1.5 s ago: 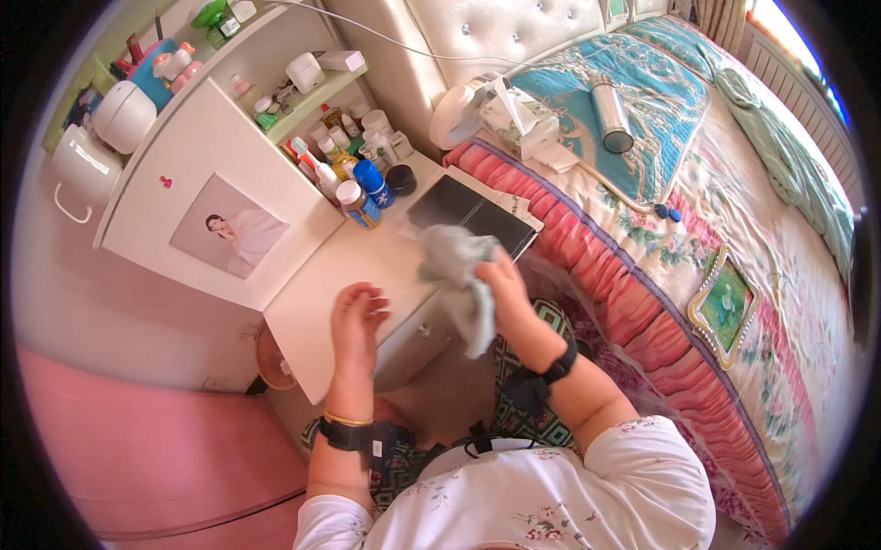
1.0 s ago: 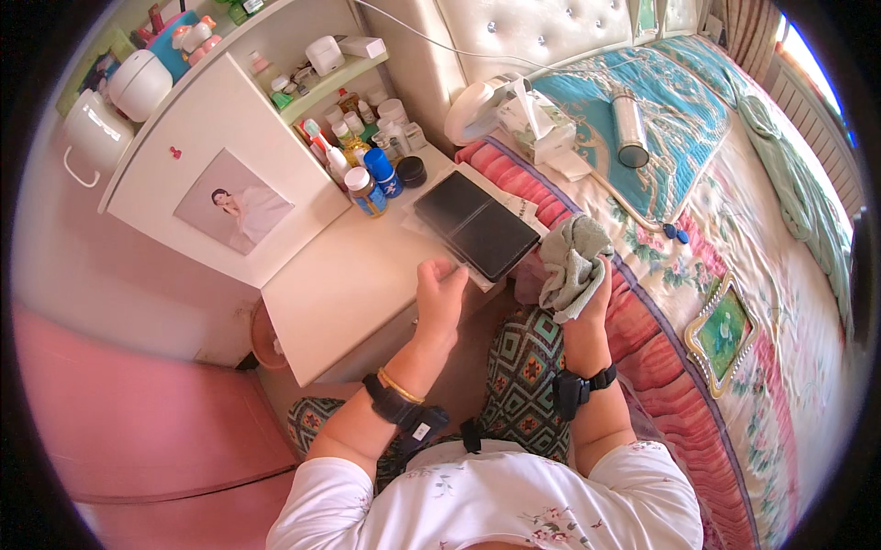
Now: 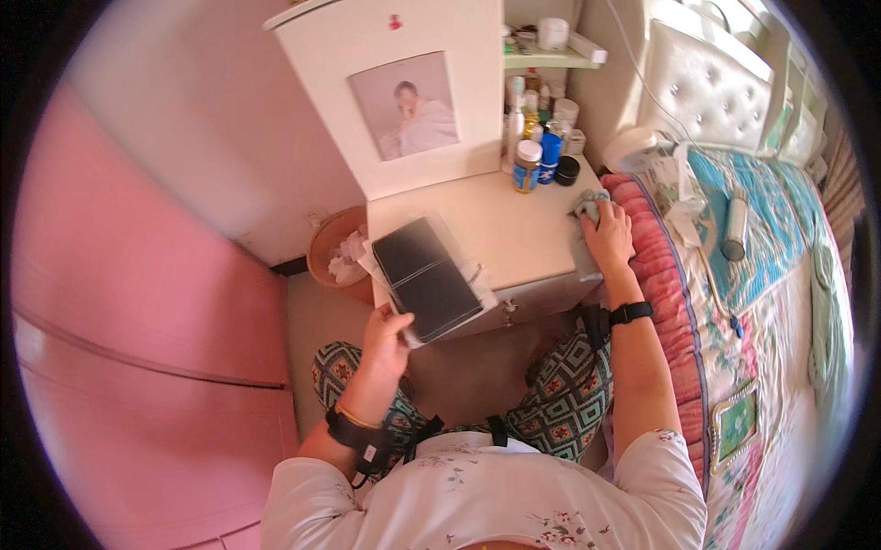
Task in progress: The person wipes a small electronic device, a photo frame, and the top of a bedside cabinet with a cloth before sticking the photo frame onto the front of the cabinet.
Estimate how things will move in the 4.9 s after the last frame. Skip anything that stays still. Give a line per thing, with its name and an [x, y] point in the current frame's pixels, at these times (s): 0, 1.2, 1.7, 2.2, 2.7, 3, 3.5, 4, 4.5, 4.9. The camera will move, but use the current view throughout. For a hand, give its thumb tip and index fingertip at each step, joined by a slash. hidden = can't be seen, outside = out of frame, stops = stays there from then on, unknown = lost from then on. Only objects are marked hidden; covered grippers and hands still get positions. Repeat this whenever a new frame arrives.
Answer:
black tablet case with papers: [425, 279] [446, 276] stops
left hand: [406, 315]/[410, 297] [386, 270]/[377, 249] [394, 288]/[389, 246] [392, 282]/[383, 267] [390, 279]/[377, 278] [385, 266]/[374, 278] [387, 273]/[374, 283] [386, 275]/[378, 282] stops
right hand: [585, 216]/[600, 198] [486, 240]/[501, 244] [490, 246]/[503, 245] [491, 245]/[502, 245] [489, 247]/[503, 252] [485, 247]/[502, 250] stops

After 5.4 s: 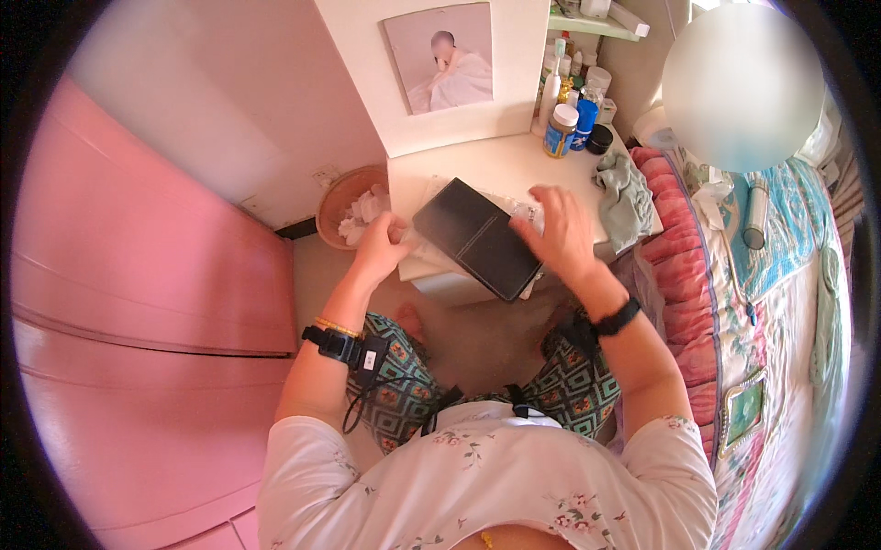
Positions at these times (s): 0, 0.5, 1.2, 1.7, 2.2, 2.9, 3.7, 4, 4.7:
black tablet case with papers: [478, 239] [457, 226] [470, 228] [445, 183] [443, 181] [439, 237] [730, 262] stops
left hand: [414, 244]/[404, 231] [416, 243]/[403, 227] [403, 228]/[401, 218] [396, 200]/[384, 189] [388, 190]/[377, 185] [360, 234]/[379, 215] [598, 235]/[601, 235] [566, 230]/[572, 229] [541, 230]/[548, 232]
right hand: [512, 229]/[530, 194] [497, 270]/[491, 201] [530, 255]/[540, 239] [485, 193]/[506, 172] [484, 185]/[504, 178] [524, 228]/[487, 218] [724, 290]/[724, 283] [751, 315]/[763, 313] [744, 319]/[751, 313]

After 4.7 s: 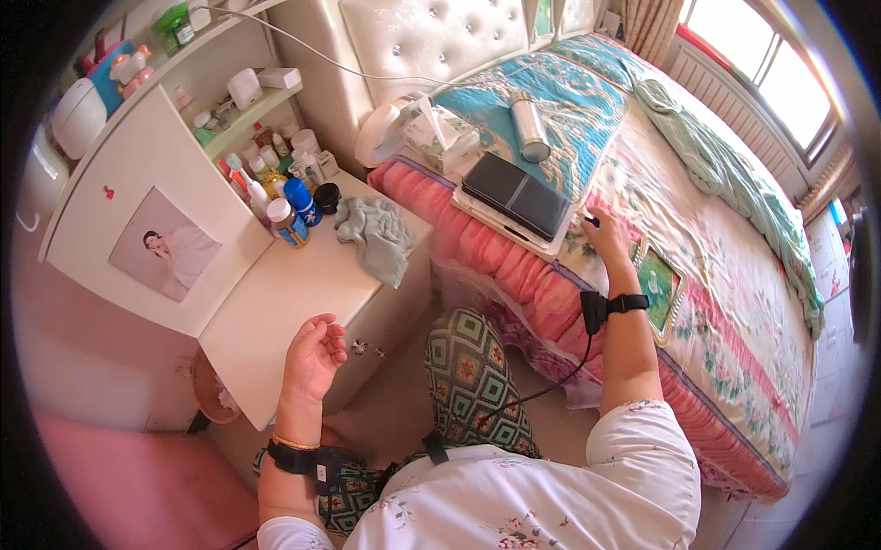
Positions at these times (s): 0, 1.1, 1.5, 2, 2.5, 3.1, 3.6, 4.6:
grey-green cloth: [376, 235] [376, 235] [376, 235] [376, 235] [376, 235] [343, 260] [173, 364] [122, 441]
gold-edged photo frame with green picture: [658, 289] [645, 289] [642, 284] [449, 296] [178, 386] [215, 402] [196, 453] [191, 470]
left hand: [319, 323]/[328, 317] [392, 307]/[400, 305] [389, 322]/[398, 318] [383, 331]/[400, 300] [178, 432]/[162, 410] [211, 431]/[199, 417] [200, 484]/[186, 474] [191, 493]/[182, 487]
right hand: [587, 221]/[592, 209] [655, 309]/[671, 309] [655, 298]/[666, 291] [506, 284]/[499, 258] [244, 333]/[228, 291] [360, 266]/[352, 239] [193, 343]/[171, 343] [153, 428]/[114, 430]

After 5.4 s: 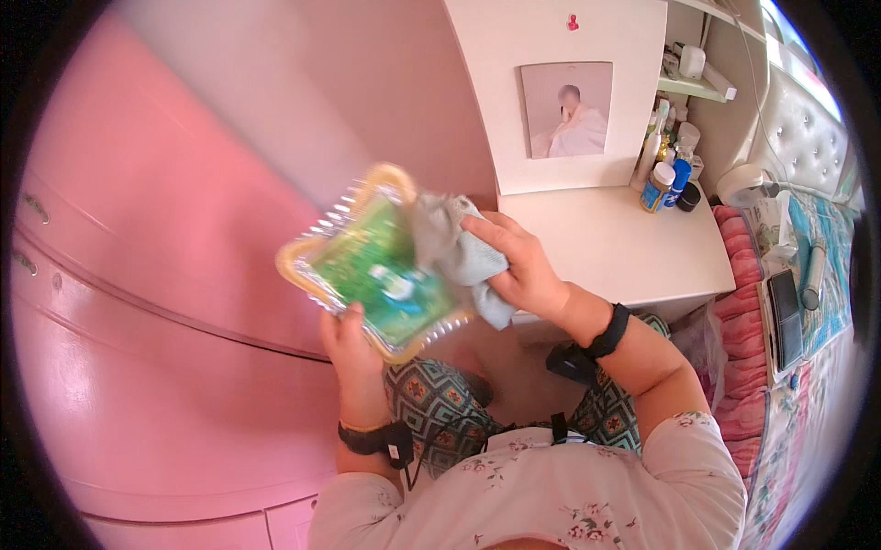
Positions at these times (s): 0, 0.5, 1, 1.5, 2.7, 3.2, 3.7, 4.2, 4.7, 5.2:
grey-green cloth: [461, 252] [468, 299] [477, 276] [485, 247] [569, 283] [524, 302] [496, 229] [511, 212] [496, 237] [501, 258]
gold-edged photo frame with green picture: [379, 268] [341, 259] [363, 254] [424, 263] [473, 272] [449, 236] [432, 272] [433, 275] [439, 286] [411, 263]
left hand: [352, 302]/[342, 275] [315, 296]/[311, 268] [349, 291]/[338, 255] [403, 292]/[392, 262] [402, 275]/[377, 239] [414, 263]/[411, 236] [406, 286]/[400, 258] [396, 291]/[387, 259] [399, 289]/[400, 259] [382, 282]/[375, 251]
right hand: [489, 261]/[466, 214] [492, 316]/[465, 293] [487, 289]/[469, 248] [488, 252]/[477, 209] [529, 260]/[515, 238] [505, 258]/[495, 233] [508, 244]/[485, 205] [528, 185]/[499, 186] [491, 196]/[461, 215] [493, 238]/[495, 219]

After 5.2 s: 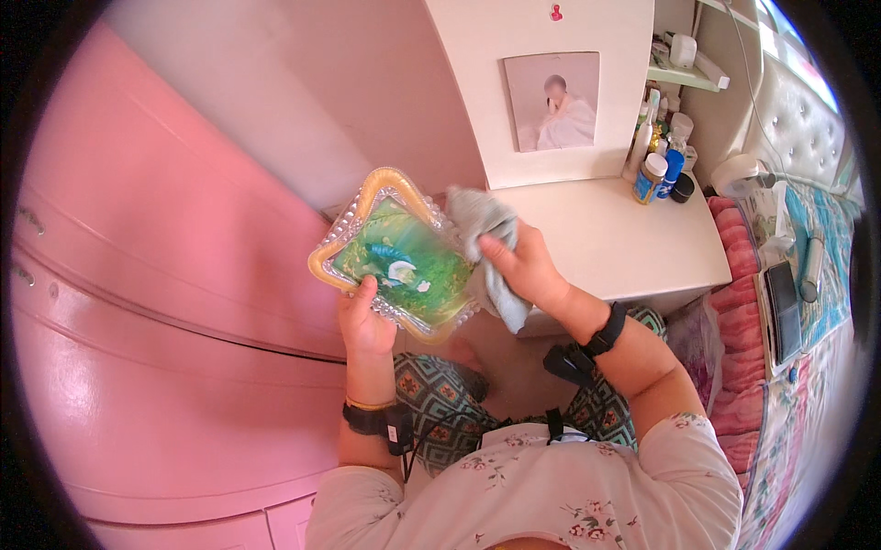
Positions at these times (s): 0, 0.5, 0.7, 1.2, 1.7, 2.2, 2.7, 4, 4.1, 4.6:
grey-green cloth: [489, 250] [464, 226] [504, 212] [501, 198] [541, 178] [421, 258] [538, 191] [414, 276] [417, 275] [479, 258]
gold-edged photo frame with green picture: [399, 257] [406, 262] [409, 260] [434, 274] [436, 278] [455, 319] [451, 289] [451, 331] [452, 331] [447, 306]
left hand: [371, 277]/[364, 246] [383, 277]/[374, 247] [378, 277]/[369, 249] [411, 283]/[406, 262] [409, 285]/[404, 265] [437, 297]/[435, 278] [421, 295]/[421, 276] [430, 292]/[425, 266] [431, 297]/[428, 272] [430, 298]/[424, 281]
right hand: [480, 230]/[483, 212] [452, 238]/[457, 192] [507, 198]/[498, 187] [503, 200]/[508, 171] [543, 180]/[533, 158] [457, 266]/[434, 235] [529, 193]/[538, 158] [433, 295]/[439, 254] [434, 283]/[444, 248] [475, 251]/[465, 237]

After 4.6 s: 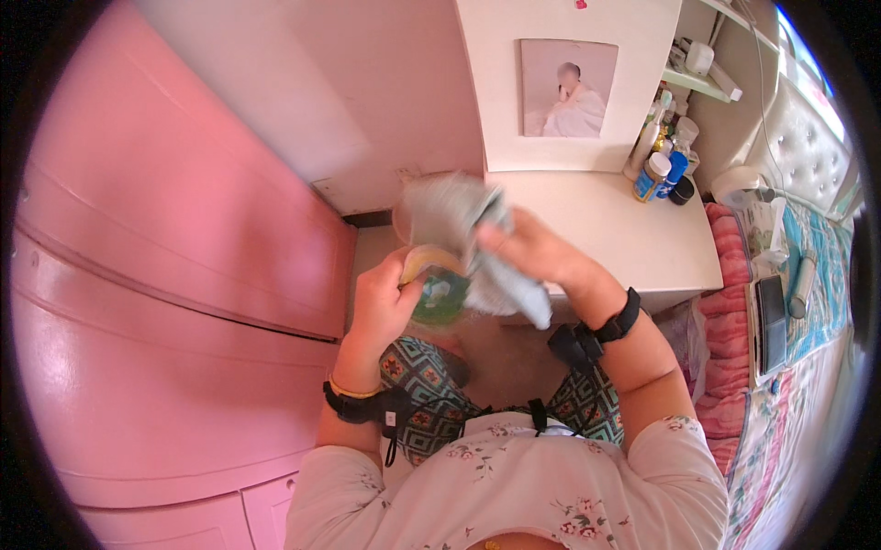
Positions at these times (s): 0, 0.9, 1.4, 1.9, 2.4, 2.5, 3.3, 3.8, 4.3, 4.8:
grey-green cloth: [475, 241] [470, 276] [484, 264] [420, 256] [515, 238] [552, 213] [463, 294] [501, 232] [516, 289] [514, 320]
gold-edged photo frame with green picture: [436, 289] [432, 295] [414, 264] [472, 309] [449, 280] [432, 276] [414, 293] [413, 279] [385, 247] [414, 210]
left hand: [420, 279]/[414, 261] [406, 281]/[405, 258] [385, 267]/[380, 248] [415, 299]/[423, 282] [402, 288]/[402, 272] [390, 288]/[381, 273] [378, 285]/[360, 276] [372, 267]/[357, 258] [345, 246]/[319, 225] [367, 233]/[377, 214]
right hand: [473, 232]/[462, 218] [460, 278]/[445, 258] [483, 268]/[476, 242] [445, 257]/[440, 211] [517, 247]/[514, 211] [552, 217]/[550, 188] [490, 306]/[457, 303] [519, 249]/[502, 209] [512, 287]/[503, 250] [495, 280]/[481, 264]

